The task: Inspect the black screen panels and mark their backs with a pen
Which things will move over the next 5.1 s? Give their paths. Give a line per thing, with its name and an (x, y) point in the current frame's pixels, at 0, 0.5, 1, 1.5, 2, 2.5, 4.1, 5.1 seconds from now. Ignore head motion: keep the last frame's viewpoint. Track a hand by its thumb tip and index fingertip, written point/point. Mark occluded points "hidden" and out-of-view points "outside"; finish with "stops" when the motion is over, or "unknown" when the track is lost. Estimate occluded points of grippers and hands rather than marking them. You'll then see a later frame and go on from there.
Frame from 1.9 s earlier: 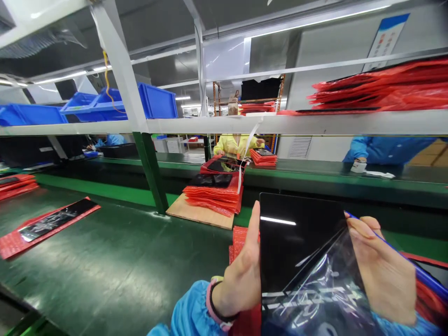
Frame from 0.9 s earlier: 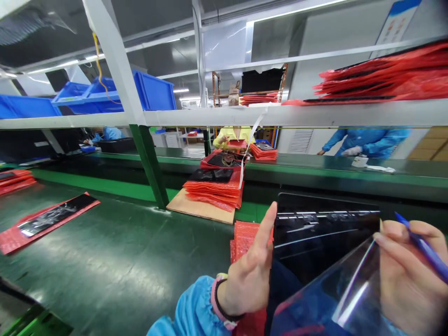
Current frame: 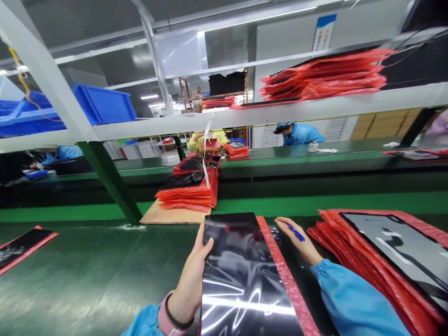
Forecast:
black screen panel with clear film: (242, 275) (247, 280) (243, 283) (245, 280) (156, 290) (151, 278) (156, 271) (156, 271)
black screen panel with clear film: hidden hidden hidden hidden (249, 288) (249, 288) (252, 237) (244, 225)
red bubble wrap sleeve: (277, 266) (277, 266) (242, 282) (244, 281) (159, 298) (153, 281) (158, 272) (158, 272)
blue pen: (295, 232) (294, 235) (297, 290) (300, 282) (316, 275) (312, 283) (361, 260) (313, 238)
left hand: (215, 235)/(206, 219) (215, 248)/(210, 229) (218, 265)/(216, 260) (224, 252)/(218, 237) (147, 266)/(154, 251) (145, 253)/(142, 240) (226, 222)/(220, 204) (222, 217)/(216, 201)
right hand: (278, 221)/(277, 220) (278, 223)/(276, 221) (268, 262)/(263, 255) (273, 258)/(266, 250) (302, 250)/(275, 239) (264, 286)/(288, 301) (315, 215)/(294, 208) (271, 216)/(283, 232)

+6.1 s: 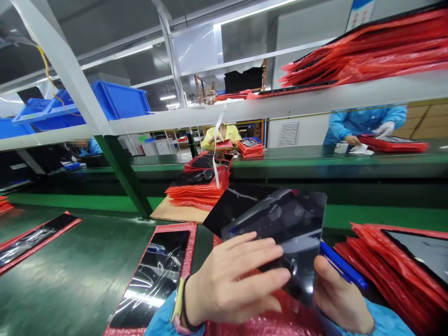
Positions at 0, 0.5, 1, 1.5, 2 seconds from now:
black screen panel with clear film: (270, 233) (291, 231) (273, 233) (244, 222) (228, 239)
blue pen: (342, 264) (341, 278) (341, 293) (322, 295) (383, 303)
left hand: (279, 303)/(285, 276) (232, 229)/(234, 232) (209, 207)/(209, 204) (185, 204)/(186, 201) unknown

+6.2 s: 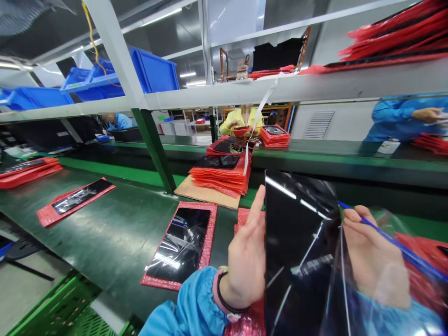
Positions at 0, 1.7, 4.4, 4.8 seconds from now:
black screen panel with clear film: (305, 257) (265, 274) (191, 244) (211, 249)
red bubble wrap sleeve: (252, 308) (252, 308) (194, 248) (213, 253)
blue pen: (385, 238) (331, 247) outside (382, 329)
right hand: (344, 217)/(358, 210) (317, 235)/(315, 236) (312, 305)/outside (317, 300)/(343, 335)

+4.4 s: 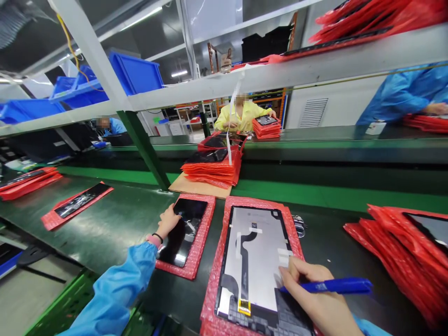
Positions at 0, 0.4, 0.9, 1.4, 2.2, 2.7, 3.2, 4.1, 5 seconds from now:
black screen panel with clear film: (183, 231) (181, 222) stops
black screen panel with clear film: (258, 266) (258, 266) (261, 265) (261, 263) (278, 210) (280, 203) (284, 199) (245, 202) (241, 219)
red bubble wrap sleeve: (186, 235) (170, 231) stops
blue pen: (329, 287) (331, 277) (332, 254) (328, 253) (384, 236) (358, 242) (373, 243) (327, 253) (349, 255)
left hand: (184, 211)/(180, 203) (223, 240)/(227, 226) (233, 230)/(229, 229) (252, 225)/(252, 217) (258, 214)/(279, 206) (261, 226)/(276, 231) (221, 177)/(221, 178) unknown
right hand: (280, 267)/(302, 291) (282, 261)/(303, 287) (298, 224)/(292, 237) (289, 226)/(288, 239) (356, 211)/(303, 194) (327, 223)/(302, 200) (336, 218)/(305, 214) (282, 232)/(274, 211) (288, 226)/(274, 226)

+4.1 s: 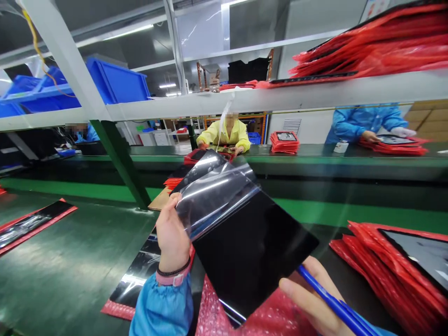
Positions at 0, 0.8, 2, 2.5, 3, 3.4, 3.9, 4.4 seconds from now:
black screen panel with clear film: (238, 233) (233, 253) (245, 279) (261, 268) (274, 259) (270, 256) (251, 253) (248, 251)
blue pen: (336, 303) (353, 297) hidden hidden (362, 249) (331, 234) (316, 218) (313, 226)
right hand: (282, 274)/(270, 244) (286, 262)/(269, 257) unknown

